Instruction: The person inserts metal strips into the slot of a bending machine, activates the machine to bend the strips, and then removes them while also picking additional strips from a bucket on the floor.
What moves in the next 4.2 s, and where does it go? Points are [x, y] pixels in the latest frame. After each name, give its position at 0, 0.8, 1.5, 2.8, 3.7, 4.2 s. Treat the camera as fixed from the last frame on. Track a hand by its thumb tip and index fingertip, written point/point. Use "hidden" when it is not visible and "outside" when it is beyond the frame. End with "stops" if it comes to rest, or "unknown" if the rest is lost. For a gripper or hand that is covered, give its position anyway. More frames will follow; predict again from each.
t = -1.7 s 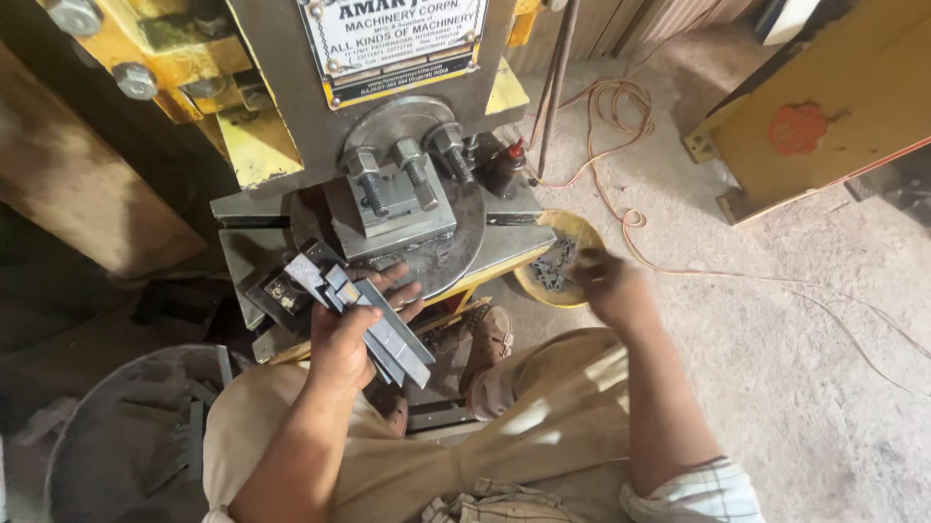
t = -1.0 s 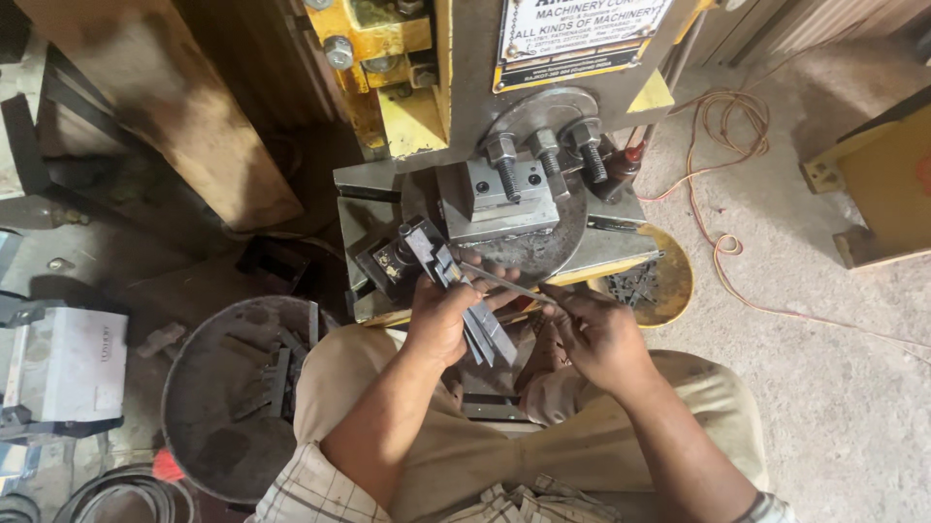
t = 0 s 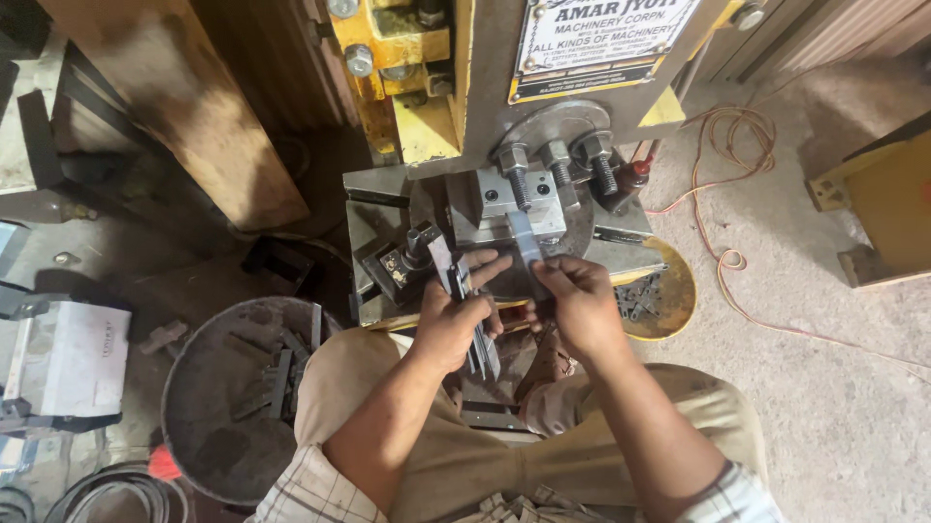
bundle of metal strips: [464, 305] [469, 308] [488, 305] [468, 307] stops
left hand: [484, 304]/[491, 258] [487, 307]/[494, 250] [509, 320]/[524, 255] [483, 318]/[496, 255] stops
right hand: [540, 264]/[531, 280] [532, 241]/[521, 262] [558, 222]/[532, 246] [555, 299]/[548, 314] [536, 253]/[534, 272] [539, 248]/[530, 265]

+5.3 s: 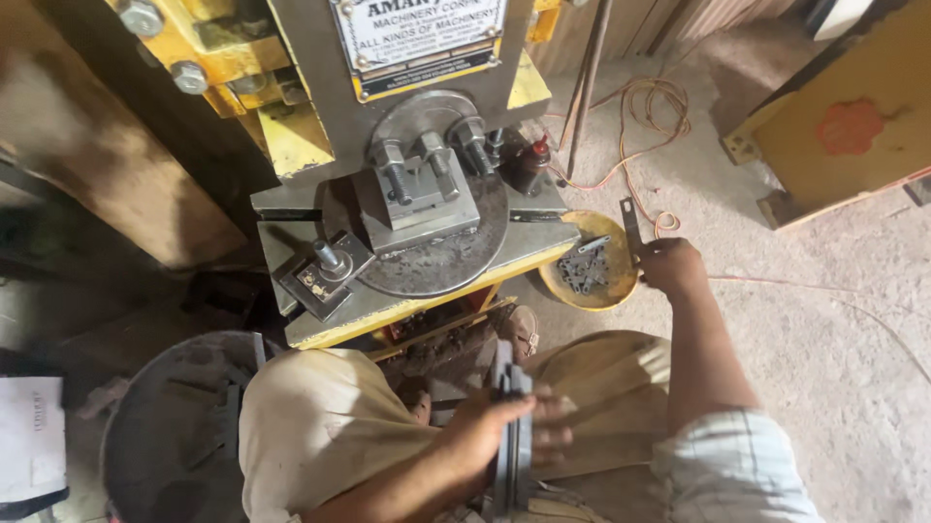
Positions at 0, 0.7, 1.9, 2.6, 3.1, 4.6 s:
bundle of metal strips: [511, 426] [396, 290] [382, 302] [382, 304] [445, 317] [387, 303]
flat metal strip: hidden [427, 278] [417, 246] [425, 250] [458, 297] [422, 251]
left hand: [528, 408]/[543, 396] [407, 279]/[417, 235] [401, 282]/[404, 257] [403, 278]/[407, 266] [459, 335]/[454, 340] [408, 274]/[409, 258]
right hand: [642, 250]/[645, 255] [462, 308]/[465, 328] [432, 241]/[426, 263] [440, 239]/[435, 264] [468, 218]/[440, 249] [439, 260]/[437, 271]

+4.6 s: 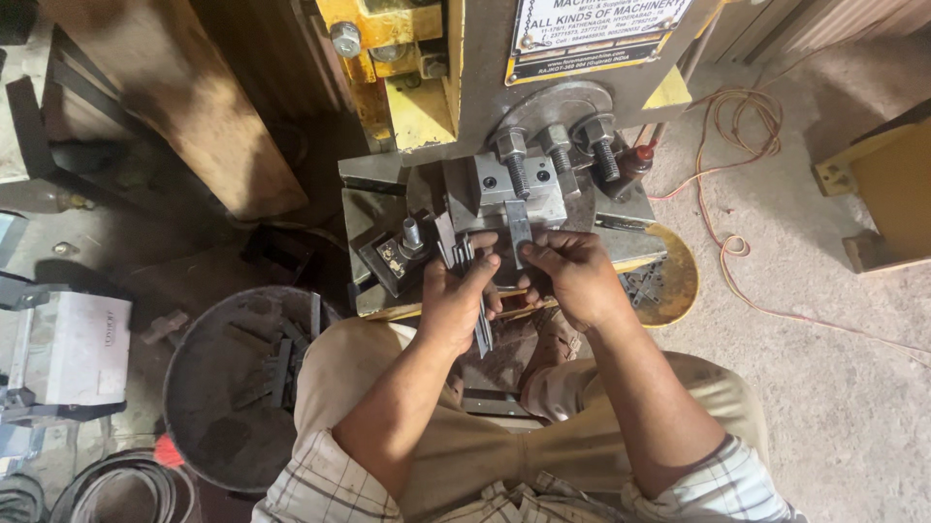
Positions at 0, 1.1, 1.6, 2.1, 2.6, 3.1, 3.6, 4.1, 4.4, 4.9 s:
bundle of metal strips: [467, 283] [471, 285] [480, 286] [477, 288] [480, 290] [459, 284] [462, 286] [462, 286] [462, 286] [498, 272]
flat metal strip: [519, 237] [532, 249] [703, 259] [675, 279] stops
flat metal strip: hidden hidden hidden [502, 282] [501, 301] [533, 251] [520, 235] [520, 236] [521, 236] [528, 236]
left hand: [494, 258]/[493, 242] [471, 271]/[484, 231] [483, 275]/[493, 230] [482, 270]/[490, 244] [481, 283]/[488, 248] [471, 272]/[479, 239] [479, 269]/[484, 246] [481, 268]/[484, 245] [479, 269]/[483, 245] [538, 270]/[533, 286]
right hand: [526, 248]/[521, 259] [550, 279]/[542, 291] [695, 280]/[706, 257] [533, 350]/[530, 317] [533, 340]/[523, 335] [550, 277]/[548, 293] [528, 241]/[521, 254] [529, 240]/[524, 256] [530, 238]/[524, 256] [545, 218]/[527, 245]

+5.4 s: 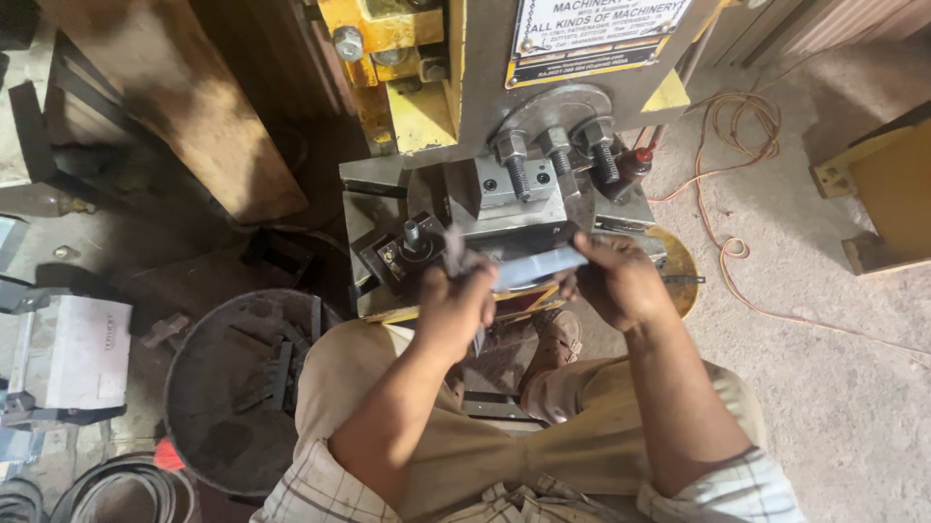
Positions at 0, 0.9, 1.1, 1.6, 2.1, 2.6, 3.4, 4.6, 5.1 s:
flat metal strip: [535, 267] [523, 233] [522, 233] [521, 231] [522, 232] [551, 273] hidden hidden hidden
flat metal strip: hidden hidden hidden hidden hidden hidden [512, 276] [534, 250] [522, 230]
left hand: [495, 272]/[492, 282] [487, 254]/[498, 252] [484, 256]/[495, 253] [487, 255]/[494, 253] [485, 258]/[490, 251] [473, 270]/[481, 235] [481, 275]/[493, 243] [470, 259]/[476, 237] [473, 260]/[483, 241]
right hand: [582, 236]/[564, 255] [530, 236]/[519, 248] [527, 233]/[518, 246] [525, 233]/[518, 244] [526, 232]/[520, 245] [570, 300]/[557, 304] [543, 316]/[544, 298] [558, 283]/[542, 299] [530, 235]/[517, 250]

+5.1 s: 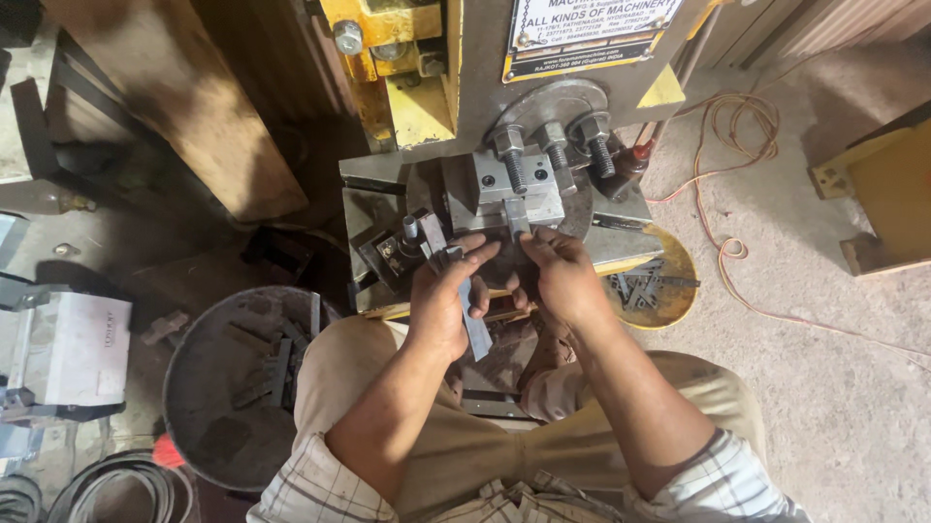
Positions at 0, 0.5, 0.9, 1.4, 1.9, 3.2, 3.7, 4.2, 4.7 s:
bundle of metal strips: [458, 288] [457, 287] [459, 290] [516, 310] [472, 278] [460, 285] [461, 286] [470, 281] [488, 282]
flat metal strip: [518, 230] [517, 229] [518, 237] [548, 292] [523, 262] [518, 229] [520, 229] [592, 253] hidden
left hand: [470, 260]/[479, 241] [469, 259]/[479, 241] [478, 257]/[486, 248] [530, 320]/[531, 309] [493, 242]/[502, 239] [477, 252]/[481, 249] [475, 254]/[480, 247] [467, 267]/[477, 234] [487, 269]/[495, 234]
right hand: [526, 234]/[513, 249] [523, 234]/[511, 251] [531, 231]/[509, 243] [563, 215]/[525, 237] [540, 290]/[532, 305] [523, 239]/[515, 254] [525, 237]/[520, 252] [617, 293]/[605, 305] [609, 315]/[616, 290]

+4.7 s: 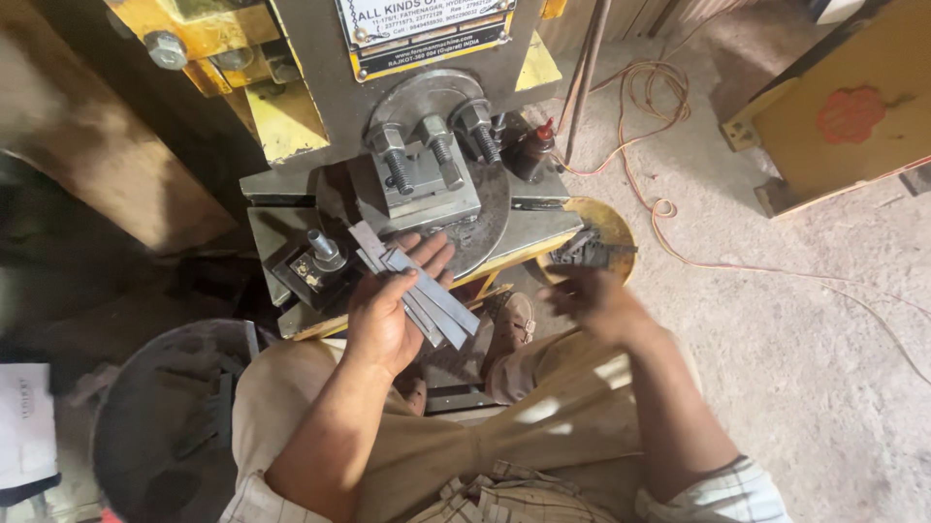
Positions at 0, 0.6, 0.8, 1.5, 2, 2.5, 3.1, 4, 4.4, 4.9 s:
bundle of metal strips: [415, 286] [400, 295] [396, 297] [393, 295] [387, 295] [387, 295] [380, 297] [388, 285] [390, 294] [388, 294]
flat metal strip: [439, 295] [443, 279] [441, 278] [463, 247] [439, 232] [438, 230] [442, 238] [454, 261] [457, 256] [448, 251]
left hand: [410, 274]/[416, 236] [421, 271]/[420, 251] [417, 272]/[414, 261] [410, 263]/[418, 244] [401, 269]/[406, 234] [402, 268]/[407, 233] [400, 261]/[407, 247] [390, 245]/[414, 241] [391, 263]/[411, 250] [395, 263]/[409, 254]
right hand: [544, 300]/[550, 274] [479, 310]/[482, 321] [477, 310]/[481, 318] [488, 269]/[470, 287] [447, 236]/[434, 251] [446, 236]/[432, 249] [455, 227]/[433, 245] [482, 272]/[476, 282] [472, 277]/[466, 289] [463, 265]/[457, 277]

